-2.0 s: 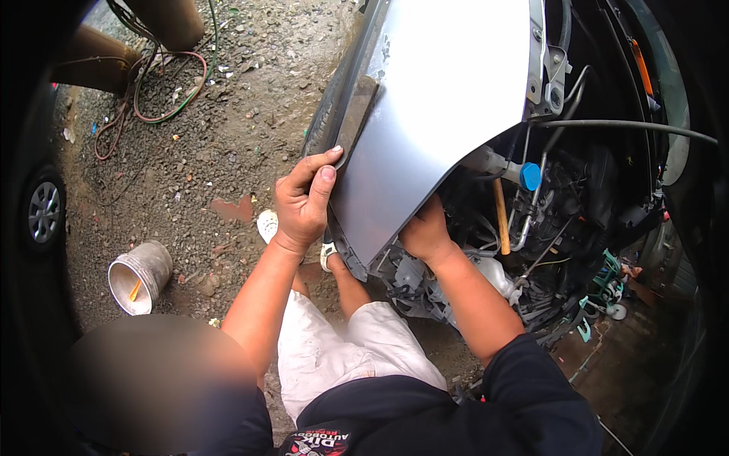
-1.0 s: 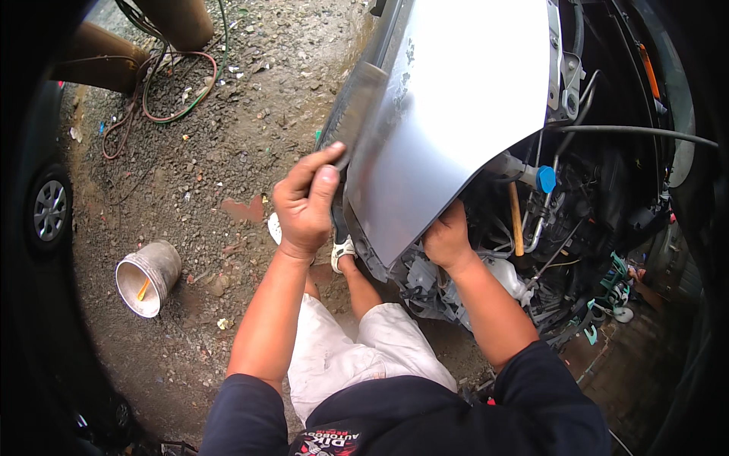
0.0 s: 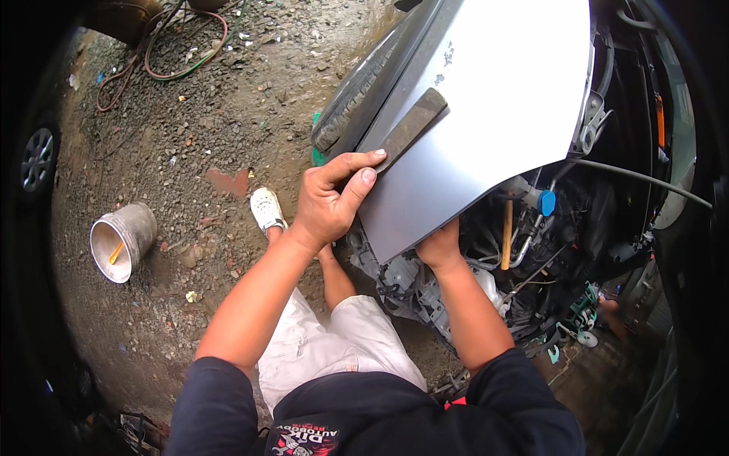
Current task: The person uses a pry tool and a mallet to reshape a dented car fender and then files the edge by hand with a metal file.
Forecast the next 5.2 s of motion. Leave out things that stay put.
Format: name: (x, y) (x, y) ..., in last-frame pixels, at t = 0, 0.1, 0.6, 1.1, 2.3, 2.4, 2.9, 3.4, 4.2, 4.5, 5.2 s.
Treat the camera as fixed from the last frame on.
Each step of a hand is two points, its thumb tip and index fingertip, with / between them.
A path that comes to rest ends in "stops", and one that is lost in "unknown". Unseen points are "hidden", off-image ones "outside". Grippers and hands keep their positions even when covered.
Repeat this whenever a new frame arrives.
bent flat metal file: (399, 139) (379, 126) (353, 99) (377, 81) (388, 105) (373, 91) (349, 72) (360, 196) (481, 354) (479, 349) (488, 347)
dark steel pry bar: hidden hidden hidden hidden hidden hidden hidden (413, 293) (464, 338) (446, 293) (403, 279)
left hand: (369, 172)/(379, 154) (339, 156)/(349, 136) (337, 143)/(343, 123) (357, 133)/(363, 113) (348, 139)/(356, 121) (339, 118)/(347, 101) (342, 122)/(350, 105) (327, 258)/(319, 215) (465, 347)/(449, 315) (448, 323)/(429, 304) (398, 236)/(407, 252)
right hand: (407, 215)/(404, 199) (406, 213)/(405, 196) (410, 207)/(411, 190) (406, 202)/(413, 182) (391, 191)/(395, 168) (393, 191)/(400, 169) (398, 199)/(399, 179) (418, 260)/(404, 246) (494, 352)/(469, 321) (487, 359)/(478, 329) (483, 362)/(476, 327)

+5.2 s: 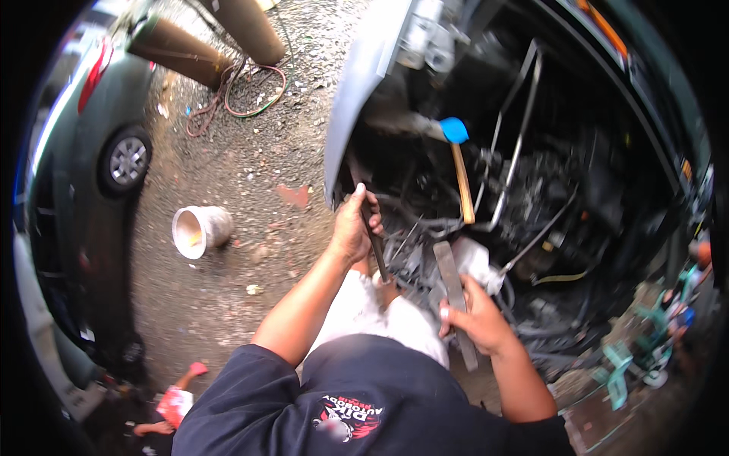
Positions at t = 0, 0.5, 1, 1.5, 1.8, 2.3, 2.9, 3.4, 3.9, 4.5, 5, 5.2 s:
bent flat metal file: (454, 302) (453, 169) (338, 66) (362, 50) (344, 56) (344, 58) (363, 53) (359, 49) (354, 50) (365, 75) (322, 28) (367, 26)
dark steel pry bar: (368, 222) (363, 240) (365, 229) (370, 226) (369, 226) (373, 224) hidden hidden hidden hidden hidden hidden
left hand: (357, 184)/(371, 201) (387, 152)/(399, 170) (387, 152)/(393, 152) (397, 158)/(395, 154) (395, 159)/(397, 155) (399, 161)/(398, 158) (402, 164)/(400, 157) (401, 168)/(402, 162) (404, 171)/(403, 166) (402, 171)/(399, 165) (399, 168)/(396, 159) (396, 161)/(394, 153)
right hand: (441, 313)/(445, 282) (471, 200)/(456, 166) (334, 64)/(351, 56) (345, 44)/(368, 39) (326, 48)/(347, 44) (330, 50)/(349, 49) (349, 47)/(371, 41) (355, 41)/(376, 36) (346, 41)/(363, 39) (353, 55)/(372, 50) (324, 36)/(327, 22) (375, 20)/(366, 13)

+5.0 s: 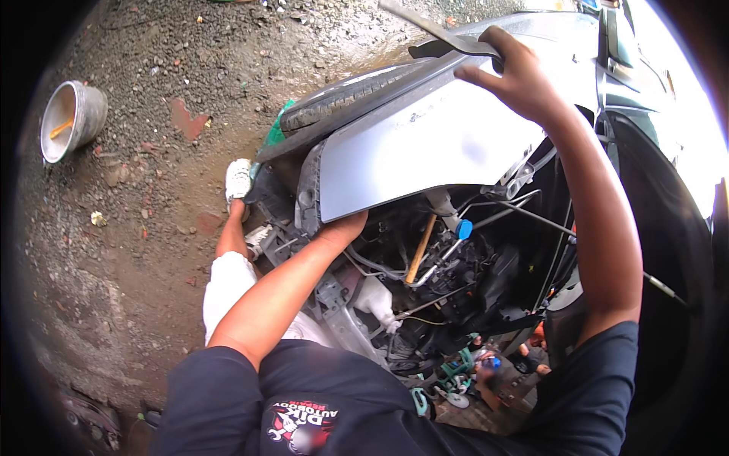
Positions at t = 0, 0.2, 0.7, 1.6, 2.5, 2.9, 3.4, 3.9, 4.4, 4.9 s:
bent flat metal file: (473, 48) (490, 87) (465, 113) (485, 84) (471, 112) (472, 95) (466, 106) (459, 103) (466, 100) (467, 117)
left hand: (363, 194)/(362, 179) (371, 190)/(370, 178) (368, 192)/(365, 178) (377, 178)/(374, 162) (376, 178)/(373, 161) (374, 179)/(370, 162) (364, 188)/(362, 171) (338, 195)/(346, 173) (347, 195)/(353, 171) (364, 194)/(359, 171)
right hand: (470, 60)/(477, 45) (505, 97)/(504, 80) (494, 113)/(482, 103) (508, 92)/(500, 83) (499, 114)/(492, 108) (499, 104)/(487, 97) (493, 112)/(483, 102) (488, 106)/(476, 93) (497, 101)/(488, 95) (495, 112)/(489, 105)

